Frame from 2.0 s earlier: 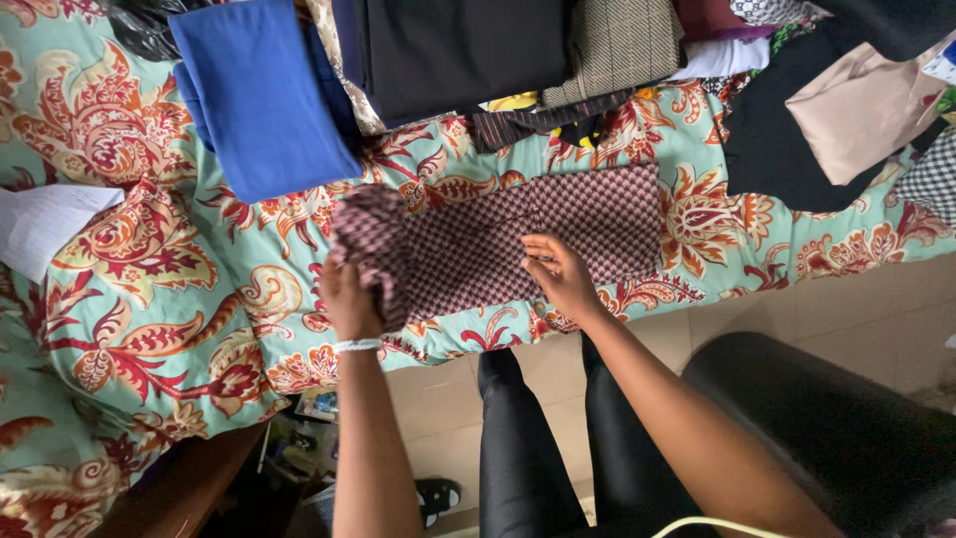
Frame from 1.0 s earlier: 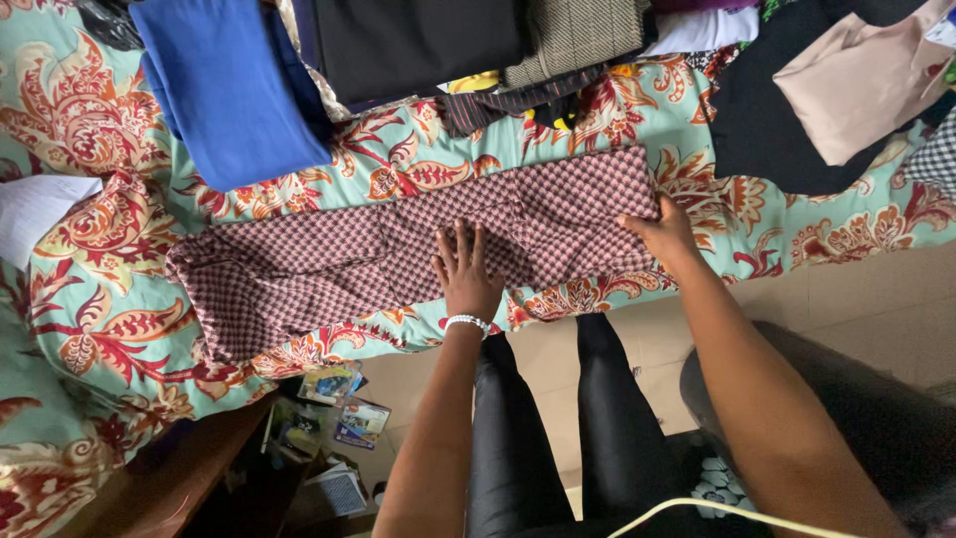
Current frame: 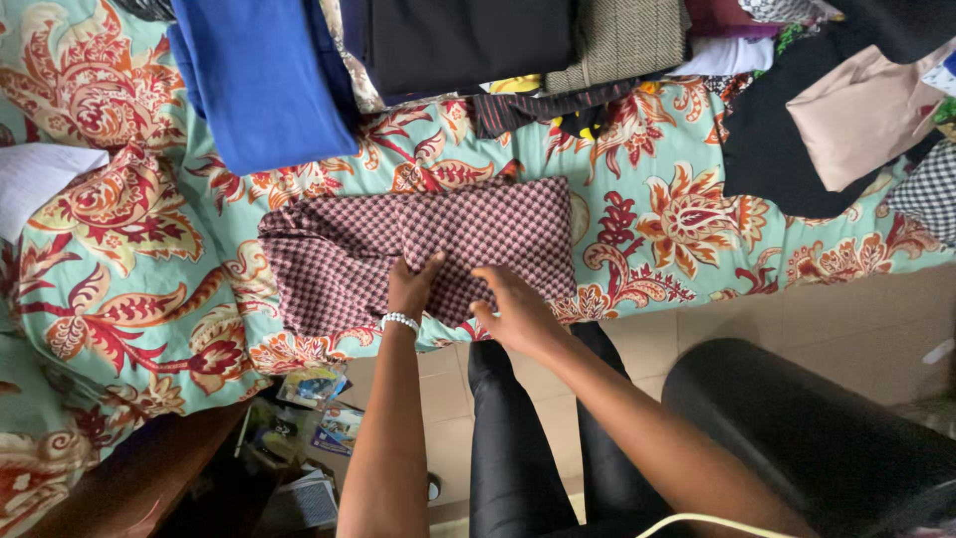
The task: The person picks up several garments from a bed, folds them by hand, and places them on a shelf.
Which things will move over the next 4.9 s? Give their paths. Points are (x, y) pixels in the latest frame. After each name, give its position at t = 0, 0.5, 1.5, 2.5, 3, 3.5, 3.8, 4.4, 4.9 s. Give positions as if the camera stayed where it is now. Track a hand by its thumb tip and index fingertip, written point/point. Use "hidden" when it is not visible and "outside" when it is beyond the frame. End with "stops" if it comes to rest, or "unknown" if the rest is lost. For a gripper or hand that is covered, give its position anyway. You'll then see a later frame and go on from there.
pink checkered garment: (426, 254) (438, 241) (432, 247) (420, 244) (409, 228) (479, 244) (494, 248) (506, 269) (482, 236)
left hand: (442, 255)/(433, 255) (459, 243)/(430, 220) (477, 261)/(483, 240) (301, 240)/(256, 233) (309, 224)/(310, 210) (525, 226)/(501, 222) (560, 222)/(554, 209) (499, 242)/(471, 239) (463, 224)/(415, 196)
right hand: (474, 306)/(476, 270) (492, 286)/(509, 217) (544, 211)/(537, 186) (363, 291)/(357, 239) (293, 297)/(331, 232) (511, 303)/(503, 292) (545, 293)/(542, 292) (563, 264)/(552, 276) (519, 208)/(548, 186)

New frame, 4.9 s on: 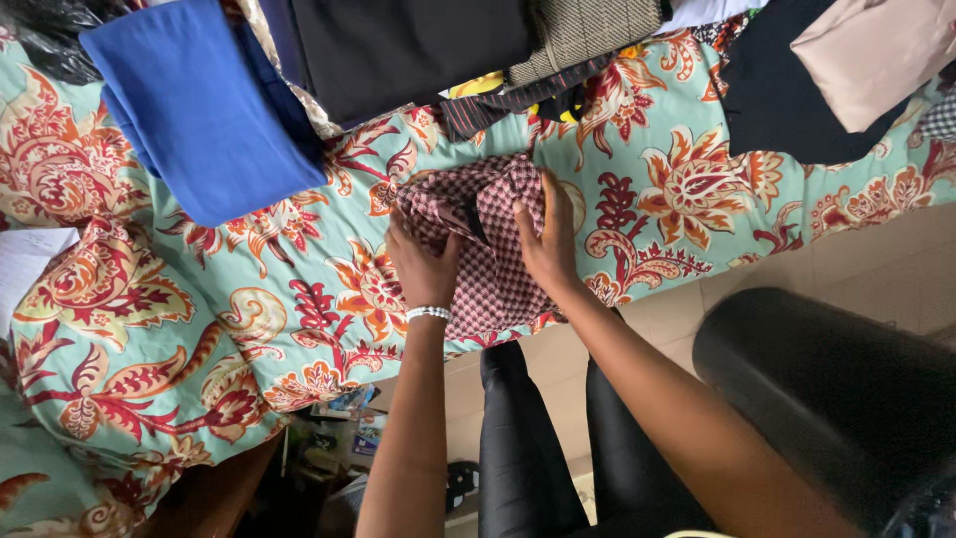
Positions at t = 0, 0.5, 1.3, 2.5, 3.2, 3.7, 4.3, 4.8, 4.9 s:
pink checkered garment: (481, 247) (489, 253) (448, 332) outside outside outside outside outside outside
left hand: (459, 237)/(404, 216) (477, 210)/(396, 194) (387, 338)/(398, 316) outside outside outside outside outside outside
right hand: (515, 212)/(544, 179) (529, 200)/(555, 164) (467, 271)/(453, 251) outside outside outside outside unknown

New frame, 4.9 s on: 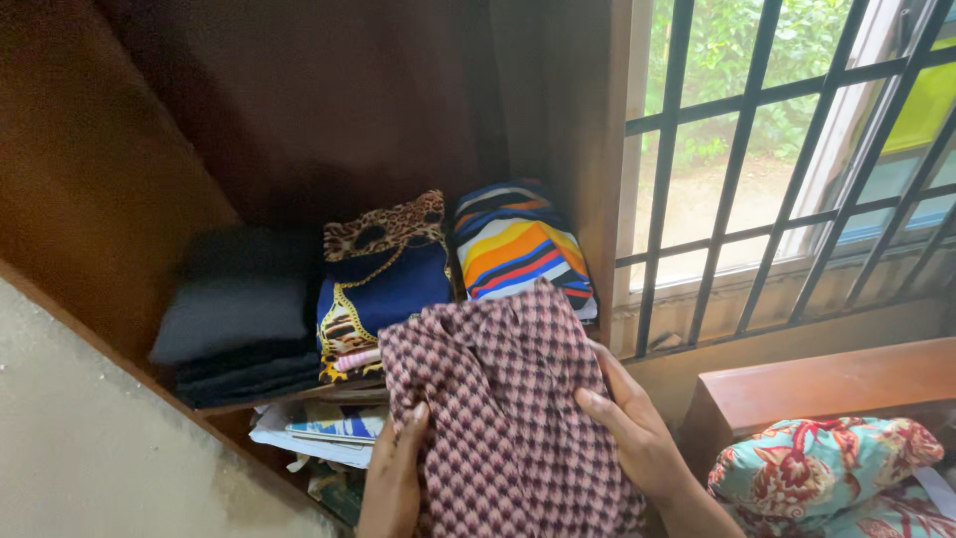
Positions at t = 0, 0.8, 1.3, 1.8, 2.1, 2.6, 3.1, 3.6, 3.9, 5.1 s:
pink checkered garment: (508, 418) (508, 239) (516, 247) (524, 261) (524, 273) (521, 274) (513, 260) (503, 238) (499, 237) (499, 248)
left hand: (419, 413)/(428, 403) (439, 204)/(460, 211) (474, 204)/(481, 206) (482, 218)/(450, 195) (485, 216)/(476, 184) (486, 219)/(470, 207) (480, 225)/(468, 206) (483, 243)/(472, 219) (484, 242)/(472, 216) (594, 482)/(608, 454)
right hand: (583, 390)/(567, 340) (534, 182)/(570, 141) (487, 174)/(491, 142) (498, 204)/(509, 187) (499, 209)/(502, 196) (496, 211)/(498, 192) (491, 242)/(496, 214) (493, 238)/(497, 207) (514, 224)/(513, 205) (620, 482)/(613, 454)

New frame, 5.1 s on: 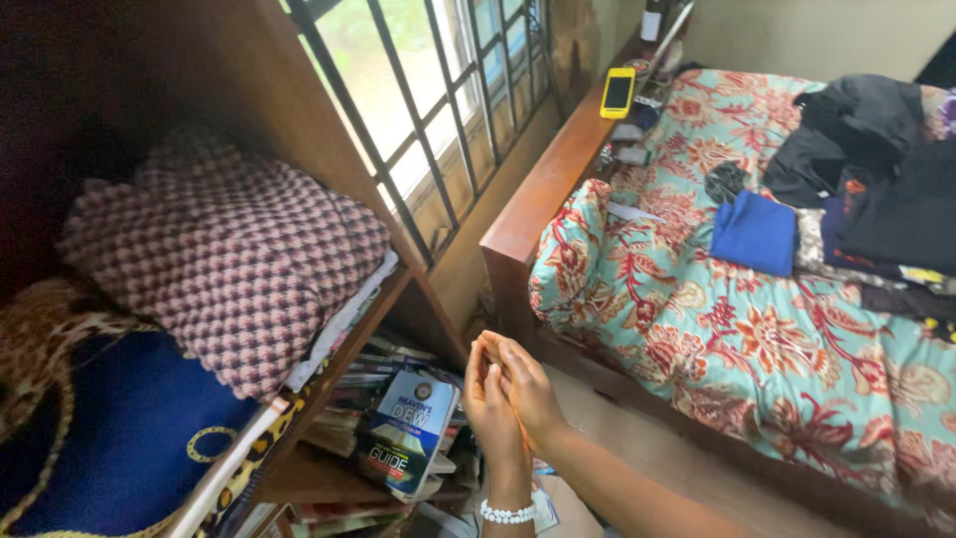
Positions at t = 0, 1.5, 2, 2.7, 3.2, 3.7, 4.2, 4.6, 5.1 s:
left hand: (493, 367)/(482, 340) (881, 396)/(873, 361) outside outside outside outside outside outside outside
right hand: (507, 348)/(485, 336) (928, 383)/(889, 357) outside outside outside outside outside outside outside

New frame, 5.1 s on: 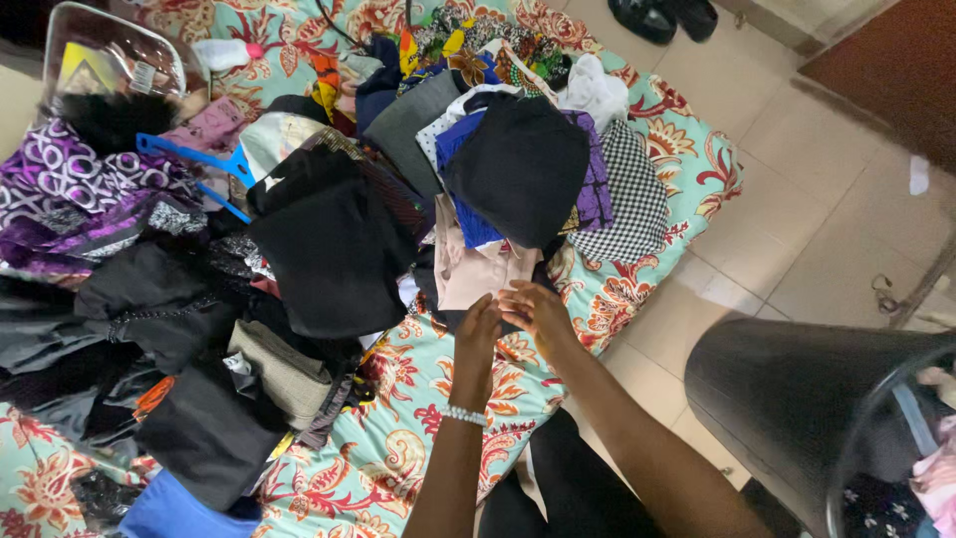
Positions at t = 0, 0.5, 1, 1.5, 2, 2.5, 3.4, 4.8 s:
green, tan and purple patterned garment: (592, 179) (594, 165) (620, 157) (600, 293) (413, 465) (427, 447) (390, 456) (328, 499)
left hand: (492, 307)/(494, 295) (537, 264)/(541, 256) (535, 271)/(540, 269) (505, 341)/(519, 336) (407, 457)/(402, 437) (410, 460)/(390, 432) (407, 469)/(399, 460) (349, 529)/(323, 511)
right hand: (522, 292)/(512, 285) (570, 210)/(567, 223) (607, 186)/(615, 186) (608, 318)/(621, 306) (463, 480)/(457, 464) (483, 447)/(483, 435) (398, 480)/(403, 467) (348, 501)/(356, 491)

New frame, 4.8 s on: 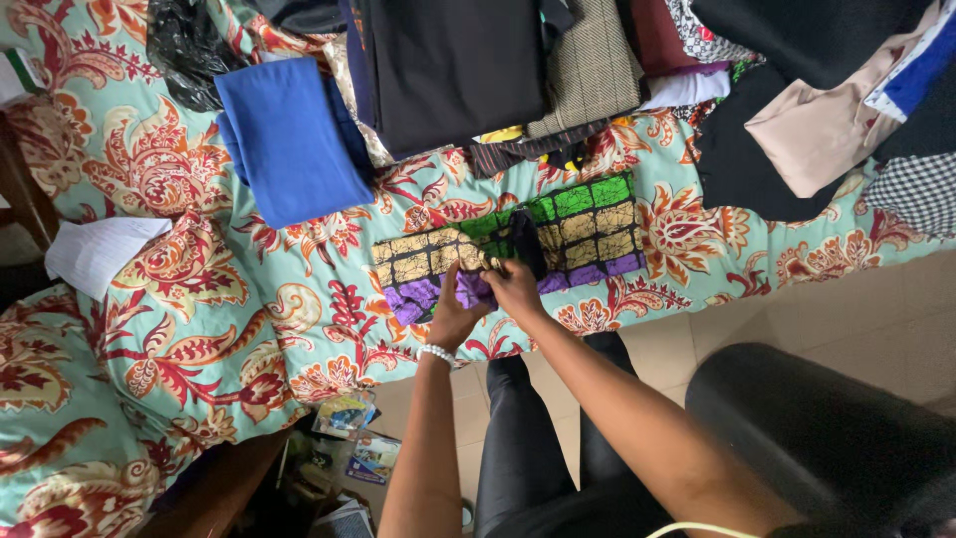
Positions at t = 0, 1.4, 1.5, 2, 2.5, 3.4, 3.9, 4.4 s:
green, tan and purple patterned garment: (511, 250) (459, 279) (462, 289) (568, 266) (566, 255) (549, 257) (524, 291) (544, 297)
left hand: (485, 300)/(457, 263) (542, 298)/(535, 283) (555, 291)/(548, 274) (550, 281)/(538, 251) (524, 281)/(522, 250) (360, 353)/(360, 344) (374, 426)/(355, 423) (414, 397)/(416, 403)
right hand: (483, 274)/(486, 272) (594, 252)/(596, 240) (633, 256)/(634, 245) (899, 203)/(903, 192) (724, 212)/(702, 185) (763, 226)/(772, 230) (786, 277)/(798, 254) (779, 268)/(775, 276)

